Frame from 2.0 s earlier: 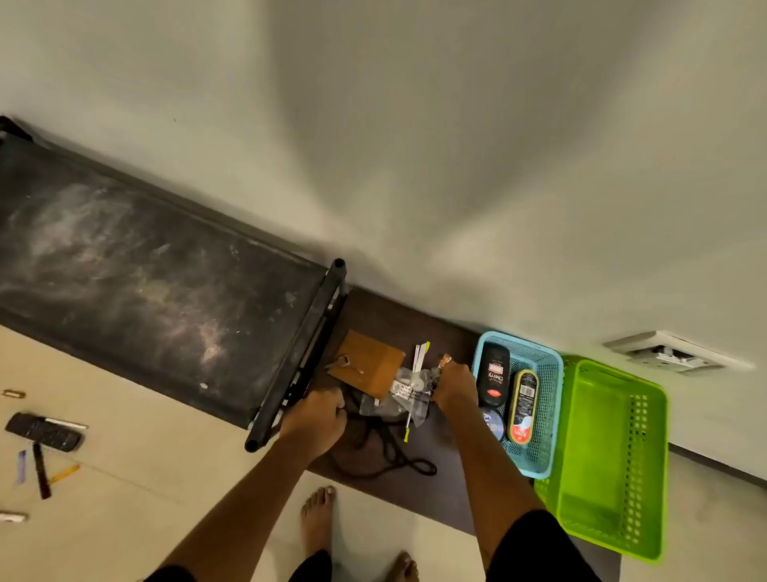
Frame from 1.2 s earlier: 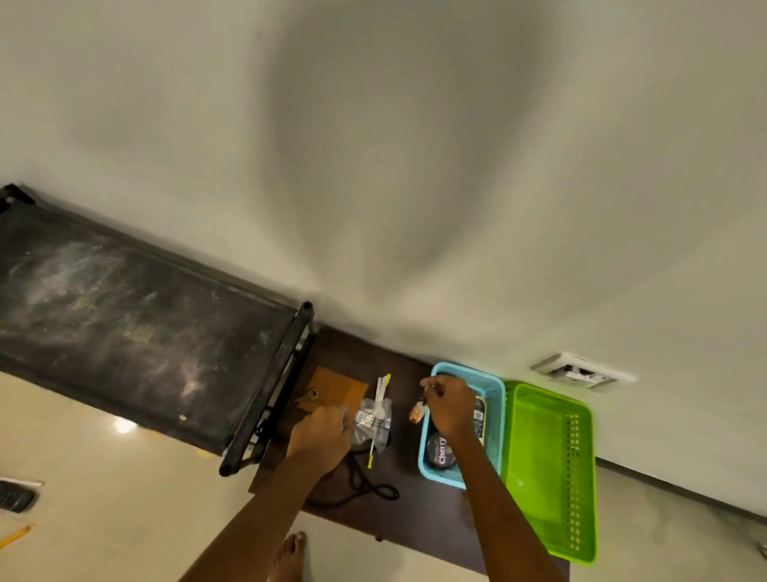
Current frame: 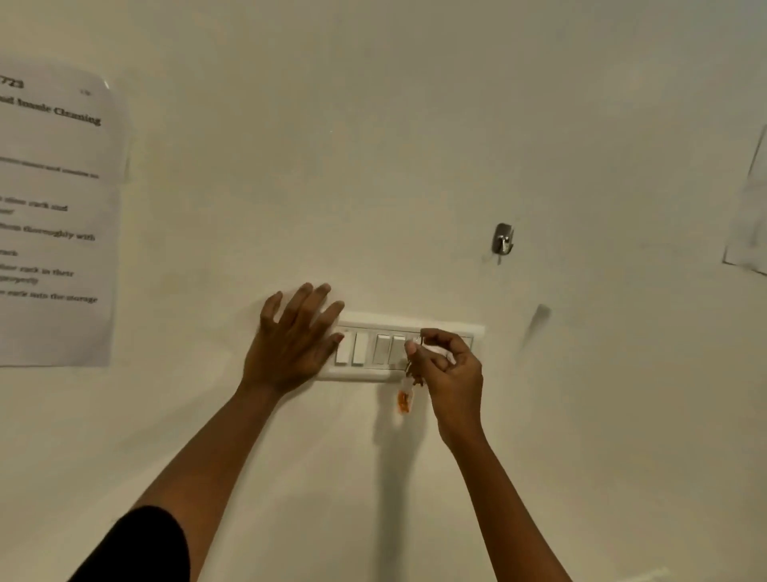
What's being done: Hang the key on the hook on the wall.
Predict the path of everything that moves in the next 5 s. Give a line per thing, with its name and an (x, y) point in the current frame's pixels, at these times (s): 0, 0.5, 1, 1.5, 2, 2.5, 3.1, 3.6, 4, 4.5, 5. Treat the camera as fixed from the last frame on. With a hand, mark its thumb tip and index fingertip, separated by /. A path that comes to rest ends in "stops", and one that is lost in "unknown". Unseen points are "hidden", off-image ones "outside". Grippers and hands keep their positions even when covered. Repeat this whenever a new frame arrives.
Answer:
key on keychain with orange charm: (409, 386) (503, 271) (496, 280) (497, 287) stops
plain metal keys on a ring: outside outside outside outside outside outside outside outside outside outside (340, 422)
left hand: (334, 328)/(330, 297) (334, 326)/(326, 296) (334, 326)/(325, 297) (322, 344)/(318, 317) outside outside outside outside outside outside (267, 339)/(270, 302)
right hand: (410, 346)/(421, 336) (503, 241)/(518, 237) (493, 257)/(513, 252) (419, 357)/(419, 336) outside outside outside outside outside outside (347, 417)/(345, 419)

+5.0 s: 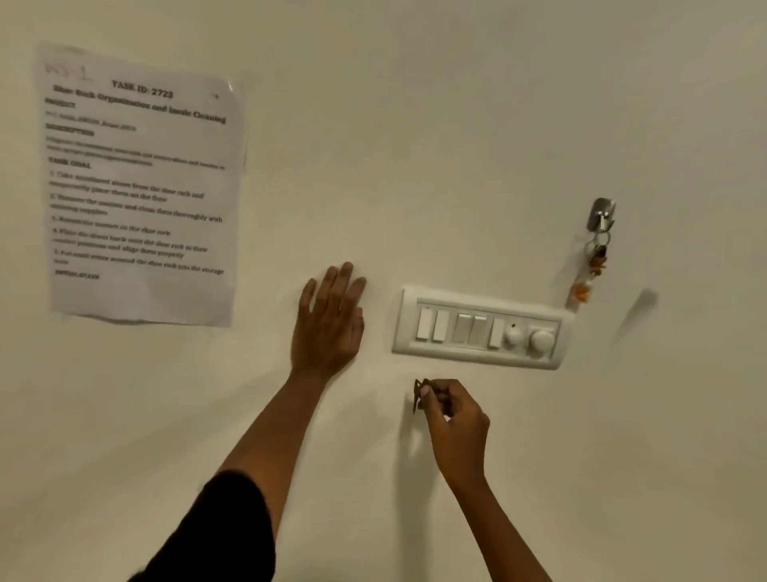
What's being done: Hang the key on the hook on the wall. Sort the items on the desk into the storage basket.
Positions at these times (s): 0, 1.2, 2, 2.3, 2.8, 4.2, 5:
plain metal keys on a ring: (419, 394) (616, 218) (619, 228) (612, 230) (623, 227) (597, 253) hidden
left hand: (353, 312)/(357, 278) (353, 308)/(355, 275) (353, 308)/(357, 274) (354, 308)/(356, 275) (353, 309)/(356, 275) (353, 313)/(357, 278) outside
right hand: (426, 390)/(425, 391) (617, 219)/(617, 218) (627, 219)/(629, 218) (621, 224)/(616, 215) (641, 216)/(639, 214) (595, 289)/(577, 277) outside

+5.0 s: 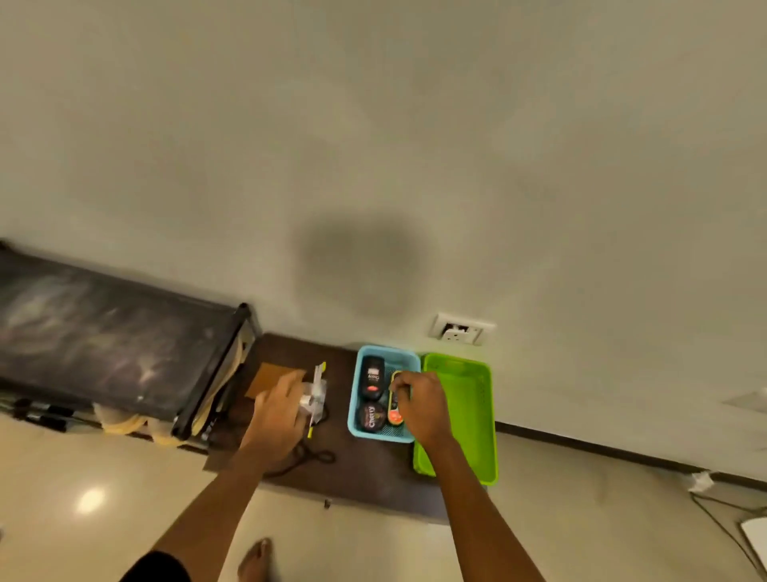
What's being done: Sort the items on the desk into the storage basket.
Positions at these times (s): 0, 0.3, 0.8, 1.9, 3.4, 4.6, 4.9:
slim white and yellow tools: (316, 394) (316, 394) (316, 394) (311, 411) (320, 453) hidden hidden
left hand: (300, 412)/(306, 391) (281, 442)/(285, 434) (284, 443)/(289, 430) (297, 450)/(298, 439) (325, 437)/(324, 426) (323, 450)/(321, 429) (320, 449)/(316, 426)
right hand: (402, 390)/(388, 390) (359, 429)/(345, 433) (303, 421)/(313, 417) (311, 420)/(313, 422) (320, 452)/(325, 432) (427, 393)/(439, 399) (433, 380)/(437, 381)

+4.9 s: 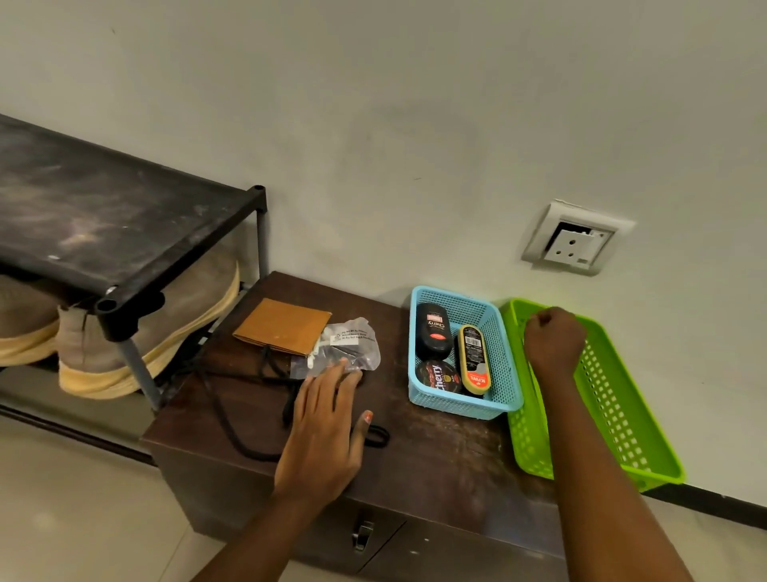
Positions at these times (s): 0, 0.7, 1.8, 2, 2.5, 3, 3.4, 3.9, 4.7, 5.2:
clear plastic bag of small white items: (340, 348) (337, 341) (568, 329) (538, 300) (367, 369) (330, 368) (331, 367) (350, 362) (360, 369) (360, 363)
brown leather wallet: (283, 325) (283, 325) (283, 325) (283, 325) (283, 325) (276, 326) (315, 301) (572, 333) (556, 388) (556, 388)
left hand: (365, 413)/(357, 377) (357, 403)/(337, 366) (368, 409)/(352, 376) (371, 404)/(354, 365) (357, 387)/(341, 386) (334, 384)/(328, 395) (335, 384)/(328, 396) (340, 391)/(329, 397) (337, 395)/(330, 395) (333, 394)/(334, 375)
right hand: (538, 315)/(540, 324) (345, 331)/(360, 325) (596, 323)/(575, 313) (572, 296)/(562, 276) (355, 336)/(339, 329) (300, 336)/(316, 313) (335, 287)/(344, 292) (595, 338)/(595, 345) (511, 311)/(517, 296) (341, 333)/(344, 321)

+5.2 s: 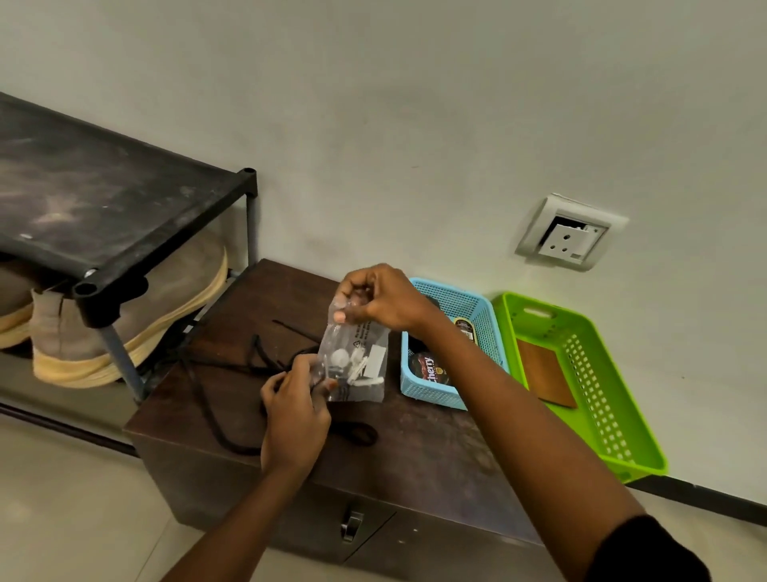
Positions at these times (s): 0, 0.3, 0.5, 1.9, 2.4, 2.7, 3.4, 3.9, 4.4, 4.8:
clear plastic bag of small white items: (354, 354) (351, 356) (356, 330) (533, 353) (537, 365) (533, 360) (531, 361) (547, 365) stops
black shoelace: (271, 362) (271, 362) (271, 362) (271, 362) (271, 362) (271, 362) (271, 362) (316, 360) (409, 262) (501, 122)
left hand: (324, 385)/(325, 366) (324, 382)/(328, 365) (325, 380)/(324, 358) (342, 387)/(335, 377) (342, 385)/(335, 375) (343, 385)/(335, 375) (339, 380)/(334, 375) (265, 359)/(274, 342) (245, 357)/(257, 343) (286, 354)/(298, 339)
right hand: (333, 323)/(337, 310) (366, 344)/(370, 330) (367, 306)/(383, 308) (525, 358)/(542, 334) (526, 379)/(528, 363) (545, 397)/(529, 353) (545, 378)/(531, 371) (347, 378)/(342, 367) (447, 222)/(449, 225) (543, 101)/(539, 119)

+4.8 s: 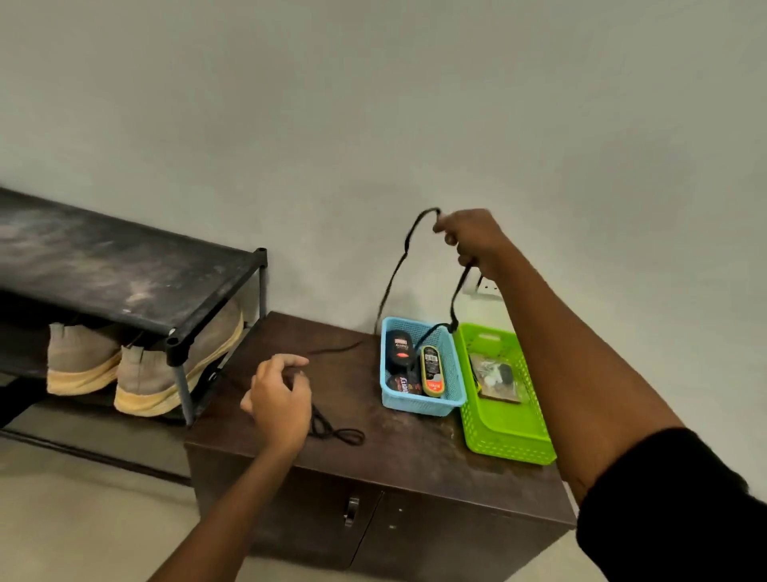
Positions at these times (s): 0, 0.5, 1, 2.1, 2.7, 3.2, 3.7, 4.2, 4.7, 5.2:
black shoelace: (419, 222) (398, 426) (366, 411) (389, 416) (385, 418) (394, 411) (375, 461) (367, 425) (402, 434) (369, 441)
left hand: (297, 374)/(305, 364) (368, 437)/(380, 428) (219, 388)/(237, 388) (335, 395)/(345, 387) (400, 436)/(408, 414) (359, 442)/(372, 466) (396, 446)/(392, 482) (331, 379)/(336, 418) (383, 459)/(384, 484) (350, 394)/(353, 426)
right hand: (435, 215)/(433, 225) (360, 405)/(376, 409) (485, 431)/(495, 460) (440, 427)/(442, 450) (412, 413)/(395, 376) (442, 416)/(421, 373) (403, 477)/(382, 448) (395, 455)/(388, 474) (431, 392)/(430, 369) (393, 465)/(359, 466)

